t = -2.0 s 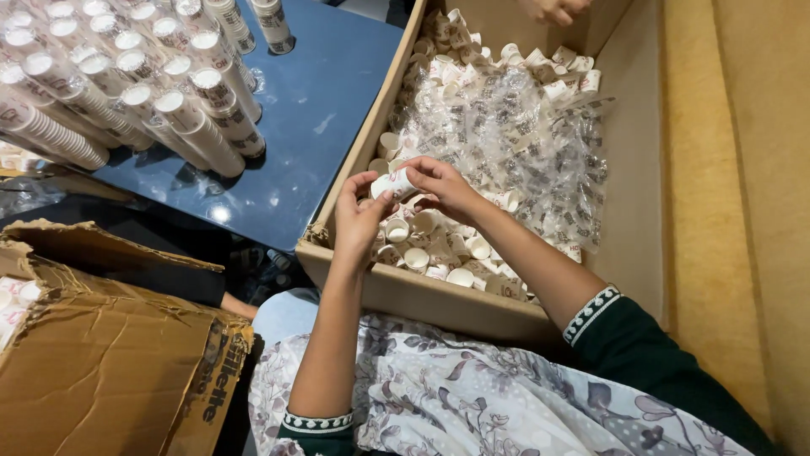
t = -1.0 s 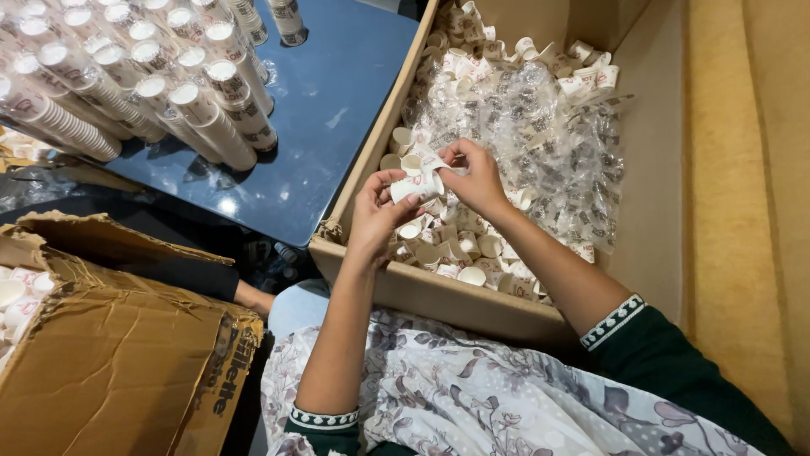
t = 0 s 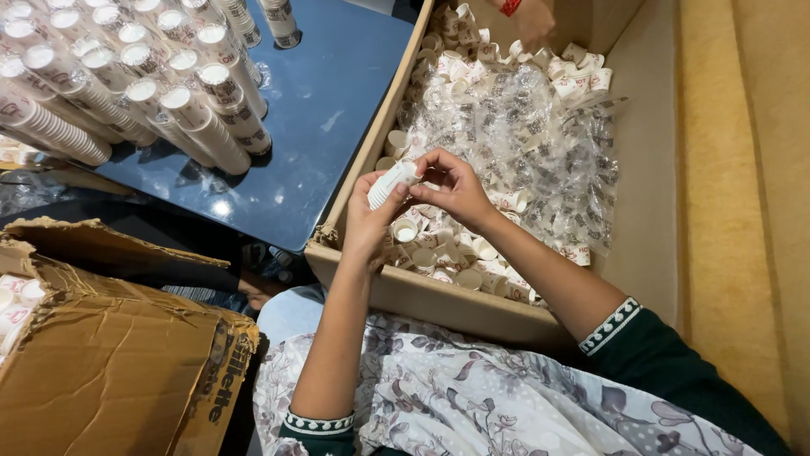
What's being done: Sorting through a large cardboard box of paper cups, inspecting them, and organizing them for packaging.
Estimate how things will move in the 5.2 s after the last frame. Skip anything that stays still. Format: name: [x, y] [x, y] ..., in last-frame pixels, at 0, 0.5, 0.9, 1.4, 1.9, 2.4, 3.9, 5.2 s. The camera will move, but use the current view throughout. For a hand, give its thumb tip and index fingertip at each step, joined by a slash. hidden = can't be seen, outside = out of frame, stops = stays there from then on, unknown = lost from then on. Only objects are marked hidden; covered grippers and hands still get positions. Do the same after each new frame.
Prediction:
stack of white paper cups: [391, 185] [384, 181] [389, 179] [398, 184] [427, 189] [416, 191] [418, 201] [408, 195]
left hand: [403, 185]/[391, 171] [387, 176]/[383, 169] [392, 178]/[388, 170] [402, 185]/[397, 176] [411, 197]/[419, 193] [412, 196]/[415, 177] [418, 193]/[427, 200] [403, 186]/[403, 162]
right hand: [415, 190]/[424, 172] [406, 218]/[390, 196] [427, 222]/[418, 192] [457, 197]/[444, 155] [457, 138]/[417, 161] [433, 151]/[400, 165] [456, 250]/[427, 228] [476, 127]/[485, 98]

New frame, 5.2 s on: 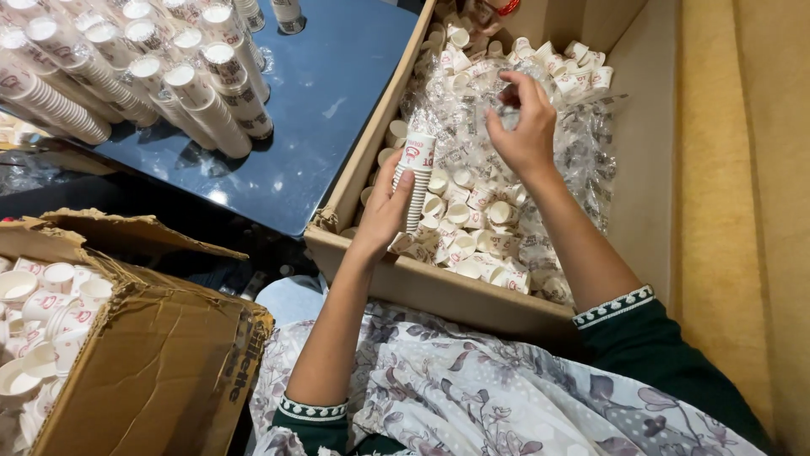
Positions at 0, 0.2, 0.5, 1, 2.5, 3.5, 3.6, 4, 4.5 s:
stack of white paper cups: [414, 180] [418, 183] [420, 186] [417, 186] [427, 182] [428, 187] [429, 172] [332, 121] [277, 153]
left hand: [409, 170]/[410, 147] [413, 174]/[416, 161] [414, 177]/[414, 165] [411, 176]/[412, 164] [424, 188]/[420, 144] [428, 189]/[422, 150] [428, 187]/[419, 146] [345, 174]/[316, 126] [304, 173]/[259, 153]
right hand: [483, 114]/[494, 84] [467, 151]/[467, 134] [450, 220]/[447, 215] [443, 197]/[446, 178] [440, 227]/[434, 218] [438, 153]/[431, 128] [447, 135]/[447, 96] [547, 86]/[564, 46] [533, 163]/[518, 142]

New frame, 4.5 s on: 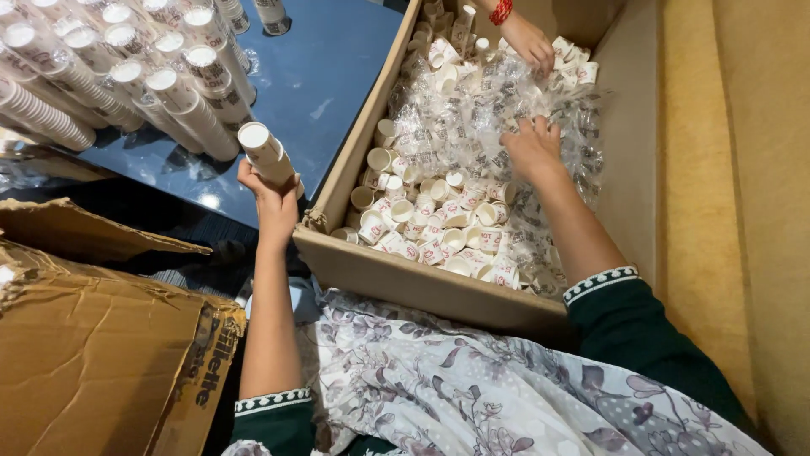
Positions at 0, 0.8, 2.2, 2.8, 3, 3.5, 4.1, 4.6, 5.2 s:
clear plastic sleeve: hidden [409, 166] [392, 281] [355, 284] [320, 305] [269, 266] [293, 268] [340, 250] [237, 238]
left hand: [296, 178]/[251, 159] [384, 177]/[379, 157] [367, 189]/[394, 173] [316, 187]/[321, 179] [288, 185]/[321, 180] [288, 204]/[306, 203] [305, 198]/[321, 192] [272, 194]/[267, 225] [255, 186]/[250, 187]
right hand: [523, 166]/[508, 145] [443, 153]/[441, 154] [406, 189]/[378, 159] [354, 166]/[350, 171] [348, 171]/[342, 180] [349, 173]/[340, 183] [336, 168]/[324, 175] [301, 162]/[297, 176] [271, 144]/[274, 153]

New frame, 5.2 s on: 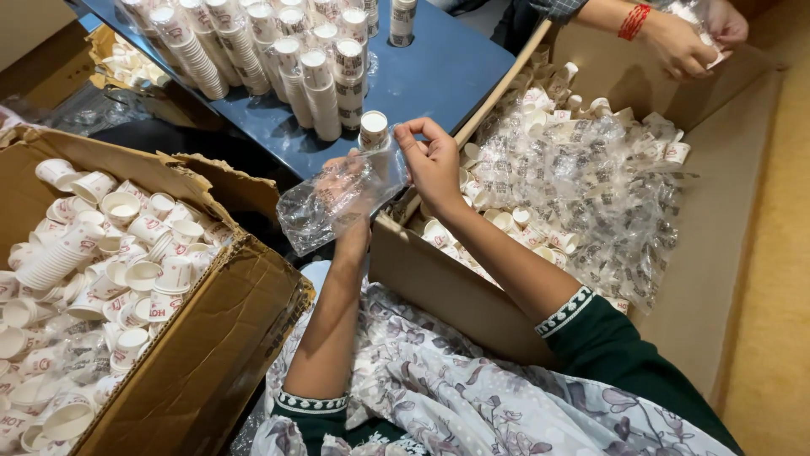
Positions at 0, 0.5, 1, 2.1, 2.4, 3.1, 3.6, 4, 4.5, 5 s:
stack of white paper cups: [375, 146] [375, 146] [370, 148] [448, 283] [524, 264] [553, 231] [548, 236] [549, 241] [541, 236] [536, 235]
clear plastic sleeve: [339, 200] [363, 112] [364, 138] [455, 281] [535, 260] [569, 222] [564, 228] [564, 235] [555, 230] [548, 230]
left hand: [367, 161]/[361, 160] [346, 124]/[346, 135] [356, 164]/[345, 168] [451, 179]/[436, 179] [516, 155]/[506, 156] [571, 166]/[573, 164] [559, 167]/[560, 180] [557, 168]/[551, 193] [525, 152]/[532, 181] [528, 154]/[538, 172]
right hand: [401, 128]/[398, 137] [388, 107]/[392, 115] [374, 160]/[389, 169] [462, 182]/[440, 194] [555, 162]/[528, 169] [614, 153]/[598, 167] [599, 156]/[589, 164] [620, 147]/[601, 169] [640, 149]/[622, 168] [563, 173]/[564, 169]

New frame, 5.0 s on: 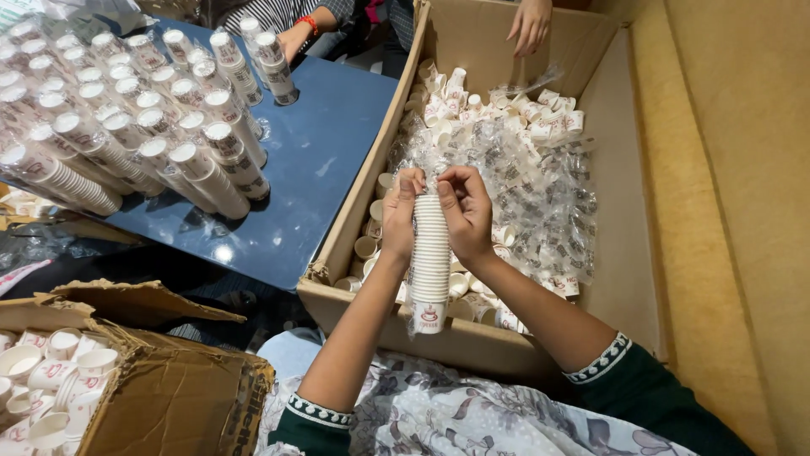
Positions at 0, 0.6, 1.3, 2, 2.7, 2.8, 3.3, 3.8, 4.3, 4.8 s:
stack of white paper cups: [430, 260] [430, 259] [457, 179] [220, 208] [222, 190] stops
clear plastic sleeve: [430, 257] [430, 259] [457, 179] [220, 208] [222, 190] stops
left hand: [405, 178]/[424, 190] [402, 179]/[420, 190] [455, 215]/[428, 165] [255, 223]/[209, 221] [265, 212]/[222, 214] [304, 210]/[270, 199] [428, 259]/[414, 230] [416, 240]/[400, 218] [407, 232]/[402, 213] [417, 243]/[409, 224]
right hand: [442, 185]/[444, 181] [453, 170]/[446, 183] [452, 178]/[440, 182] [453, 173]/[452, 175] [428, 226]/[430, 220] [424, 240]/[425, 234] [427, 263]/[420, 258] [429, 220]/[438, 202] [424, 207]/[420, 215] [455, 253]/[455, 231]

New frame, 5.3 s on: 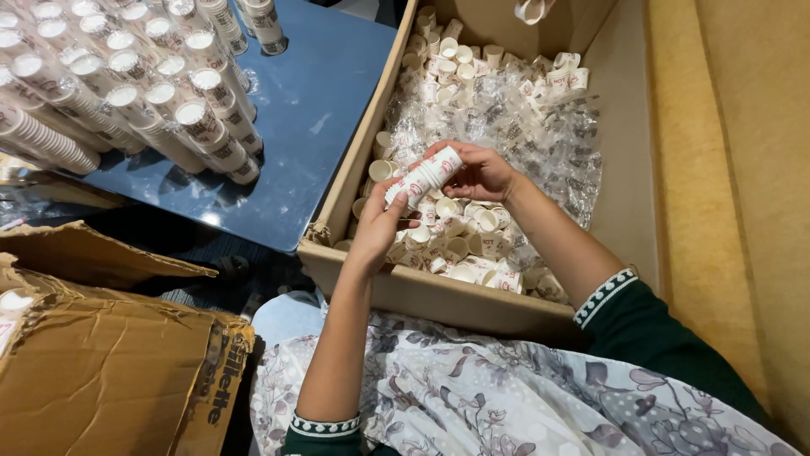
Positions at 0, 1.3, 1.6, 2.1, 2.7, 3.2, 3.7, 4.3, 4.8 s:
short stack of white paper cups: [418, 181] [413, 196] [407, 190] [404, 191] [399, 188] [404, 186] [411, 189] [406, 190] [415, 193]
left hand: [405, 193]/[407, 181] [415, 192]/[416, 200] [414, 189]/[412, 196] [413, 187]/[404, 178] [405, 186]/[394, 177] [409, 189]/[399, 180] [418, 194]/[410, 185] [412, 194]/[400, 163] [418, 201]/[409, 172]
right hand: [451, 154]/[429, 159] [442, 171]/[452, 143] [439, 182]/[420, 158] [424, 188]/[392, 169] [417, 250]/[411, 236] [447, 164]/[435, 132] [427, 163]/[426, 132] [448, 219]/[441, 210] [432, 160]/[439, 153]

